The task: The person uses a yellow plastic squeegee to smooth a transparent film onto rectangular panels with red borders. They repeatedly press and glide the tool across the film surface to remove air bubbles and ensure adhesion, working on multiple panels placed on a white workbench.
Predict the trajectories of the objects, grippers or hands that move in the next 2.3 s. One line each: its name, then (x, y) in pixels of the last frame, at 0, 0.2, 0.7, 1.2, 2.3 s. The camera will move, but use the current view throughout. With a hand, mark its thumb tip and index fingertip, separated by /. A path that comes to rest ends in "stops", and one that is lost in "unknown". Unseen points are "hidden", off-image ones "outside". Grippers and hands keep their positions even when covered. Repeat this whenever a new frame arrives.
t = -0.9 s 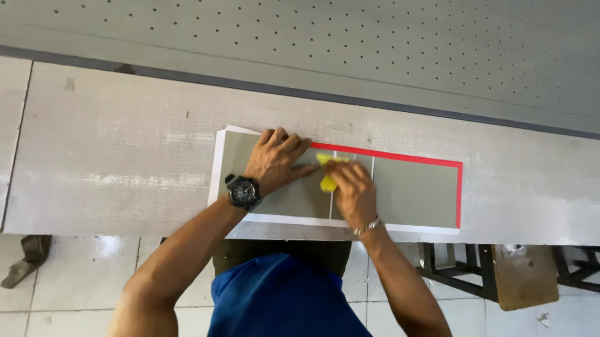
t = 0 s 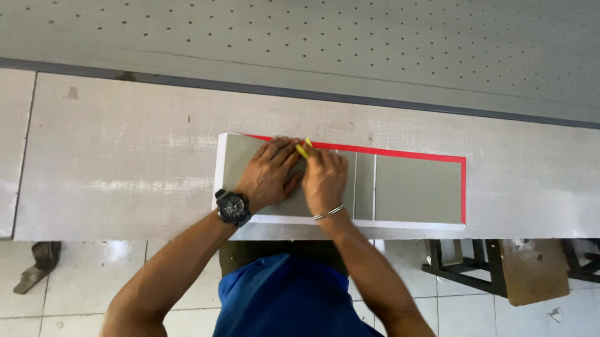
yellow plastic squeegee: (305, 150) (333, 138) (269, 167) (280, 160) (283, 135)
left hand: (300, 173)/(301, 152) (282, 162)/(286, 143) (267, 163)/(259, 139) (265, 171)/(255, 143) (270, 194)/(261, 180)
right hand: (310, 157)/(306, 147) (326, 142)/(328, 140) (274, 167)/(263, 160) (288, 160)/(279, 153) (284, 140)/(292, 132)

